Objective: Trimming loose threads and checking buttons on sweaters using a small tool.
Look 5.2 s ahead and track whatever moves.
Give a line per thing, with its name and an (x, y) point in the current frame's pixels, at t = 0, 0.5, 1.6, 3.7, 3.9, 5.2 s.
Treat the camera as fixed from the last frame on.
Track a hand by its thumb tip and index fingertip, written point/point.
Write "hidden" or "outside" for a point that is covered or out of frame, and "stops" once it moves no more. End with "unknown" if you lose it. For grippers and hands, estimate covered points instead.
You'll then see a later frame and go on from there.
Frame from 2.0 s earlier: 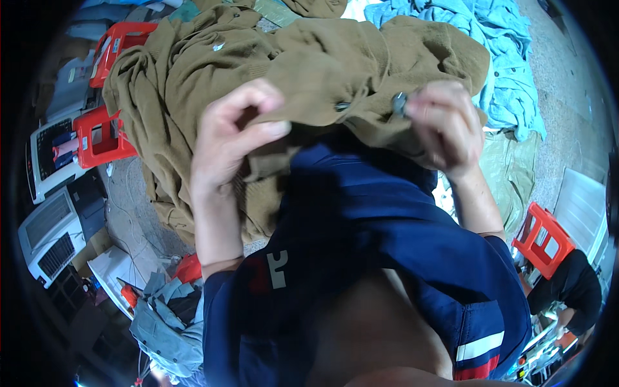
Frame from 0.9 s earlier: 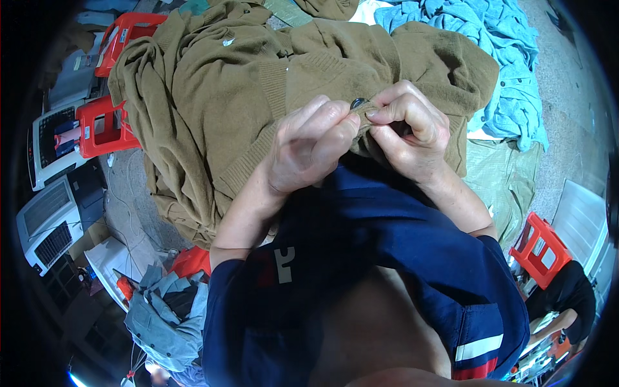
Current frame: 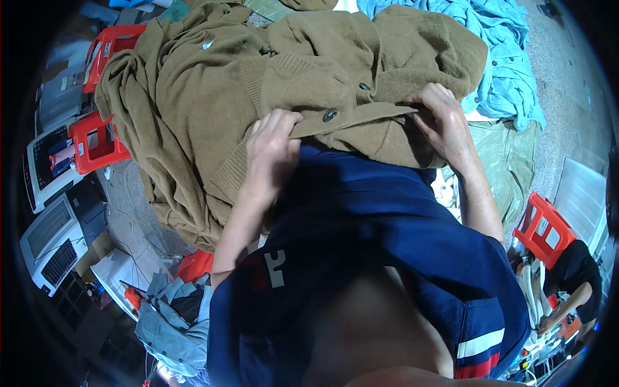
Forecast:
brown buttoned cardigan: (363, 87) (369, 83) (299, 74) (321, 97) (345, 81) (366, 50)
left hand: (296, 138)/(297, 117) (266, 154)/(251, 143) (134, 81)/(157, 53) (138, 121)/(170, 98) (210, 127)/(211, 111) (343, 92)/(344, 83)
right hand: (416, 114)/(413, 102) (422, 109)/(432, 107) (438, 141)/(439, 141) (363, 175)/(361, 178) (392, 184)/(391, 180) (365, 110)/(363, 97)

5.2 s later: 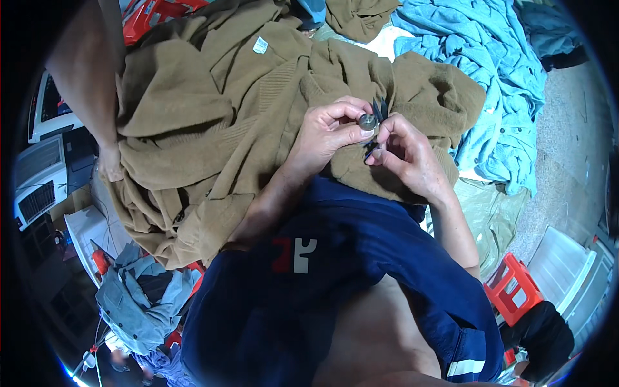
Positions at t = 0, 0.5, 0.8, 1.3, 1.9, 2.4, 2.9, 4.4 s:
brown buttoned cardigan: (397, 102) (397, 114) (398, 110) (396, 110) (393, 120) (390, 123) (383, 128) (415, 104)
small black thread snips: (377, 126) (393, 133) (392, 128) (386, 127) (466, 127) (429, 145) (421, 170) (376, 170)
left hand: (366, 133)/(369, 125) (371, 132)/(372, 124) (372, 132)/(373, 124) (374, 134)/(373, 126) (355, 154)/(356, 129) (326, 148)/(314, 129) (282, 153)/(281, 140) (357, 152)/(356, 129)
right hand: (379, 152)/(381, 141) (400, 141)/(401, 131) (402, 137)/(401, 120) (389, 135)/(400, 129) (449, 130)/(447, 115) (432, 154)/(436, 134) (409, 170)/(407, 148) (362, 146)/(368, 134)

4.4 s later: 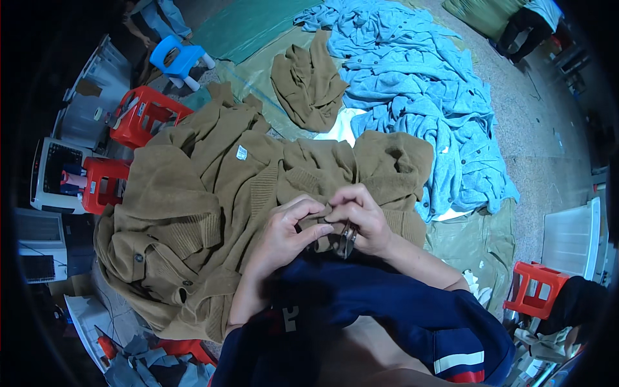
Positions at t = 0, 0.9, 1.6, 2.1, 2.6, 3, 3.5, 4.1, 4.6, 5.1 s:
brown buttoned cardigan: (358, 179) (341, 185) (315, 74) (306, 42) (307, 119) stops
brown buttoned cardigan: (169, 237) (169, 237) (169, 237) (179, 245) (172, 262) (178, 264) (182, 256) (208, 220) (286, 222) (266, 230)
small black thread snips: (347, 239) (357, 221) hidden hidden (195, 212) (210, 185) (185, 230) (403, 77) (427, 187) (348, 229)
left hand: (328, 230)/(324, 213) (328, 224)/(323, 226) (296, 244)/(284, 231) (153, 267)/(132, 257) (168, 235)/(161, 226) (180, 225)/(166, 215) (154, 240)/(134, 228) (128, 238)/(118, 225) (202, 231)/(203, 215) (219, 205)/(217, 198)

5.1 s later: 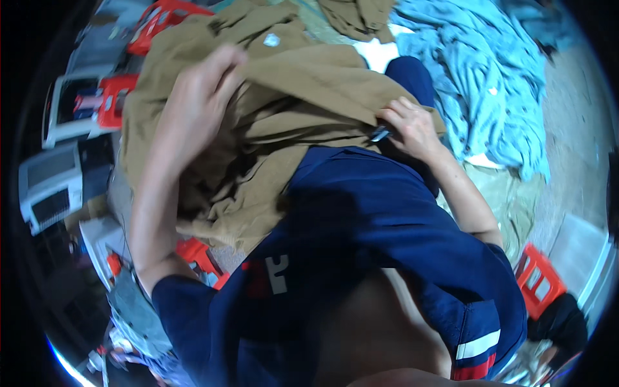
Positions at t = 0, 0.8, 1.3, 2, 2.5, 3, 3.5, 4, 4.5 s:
brown buttoned cardigan: (290, 116) (267, 83) (242, 48) (277, 33) (337, 125) (320, 126) (314, 126) (331, 128) (275, 171)
small black thread snips: (382, 134) hidden hidden hidden hidden hidden (488, 104) (482, 56) (489, 69)

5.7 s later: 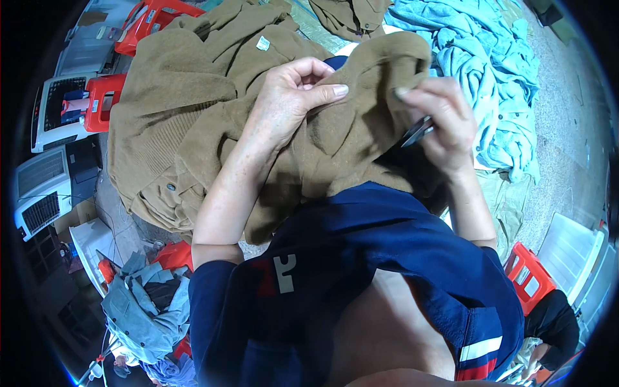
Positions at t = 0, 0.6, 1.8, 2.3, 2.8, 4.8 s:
brown buttoned cardigan: (339, 140) (328, 152) (336, 141) (337, 139) (332, 148) (351, 143)
small black thread snips: (418, 131) (373, 150) (388, 116) (449, 124) (388, 135) (415, 159)
left hand: (343, 90)/(343, 80) (352, 117)/(351, 98) (295, 119)/(298, 108) (311, 94)/(311, 96) (360, 107)/(359, 105) (395, 103)/(403, 86)
right hand: (415, 107)/(406, 90) (366, 119)/(358, 110) (399, 118)/(399, 107) (435, 115)/(426, 103) (373, 132)/(368, 123) (412, 126)/(414, 115)

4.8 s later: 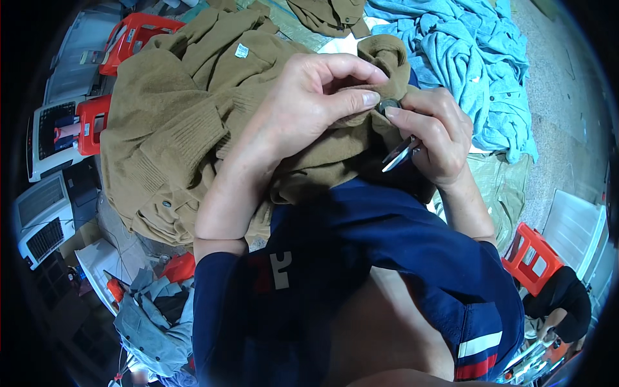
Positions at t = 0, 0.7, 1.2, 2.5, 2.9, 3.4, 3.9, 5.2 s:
brown buttoned cardigan: (334, 145) (335, 135) (337, 136) (343, 131) (336, 136) (334, 139) stops
small black thread snips: (400, 154) (395, 114) (387, 128) (442, 147) (390, 150) (391, 115) (390, 118) (387, 105)
left hand: (374, 99)/(380, 81) (372, 108)/(367, 85) (364, 106)/(356, 103) (356, 88)/(357, 72) (364, 121)/(359, 86) (358, 125)/(355, 107) (358, 123)/(354, 114) (351, 126)/(331, 113)
right hand: (395, 120)/(394, 109) (376, 103)/(378, 87) (385, 106)/(388, 96) (423, 113)/(421, 104) (372, 113)/(379, 109) (354, 120)/(372, 101) (352, 122)/(374, 108) (355, 121)/(370, 110)

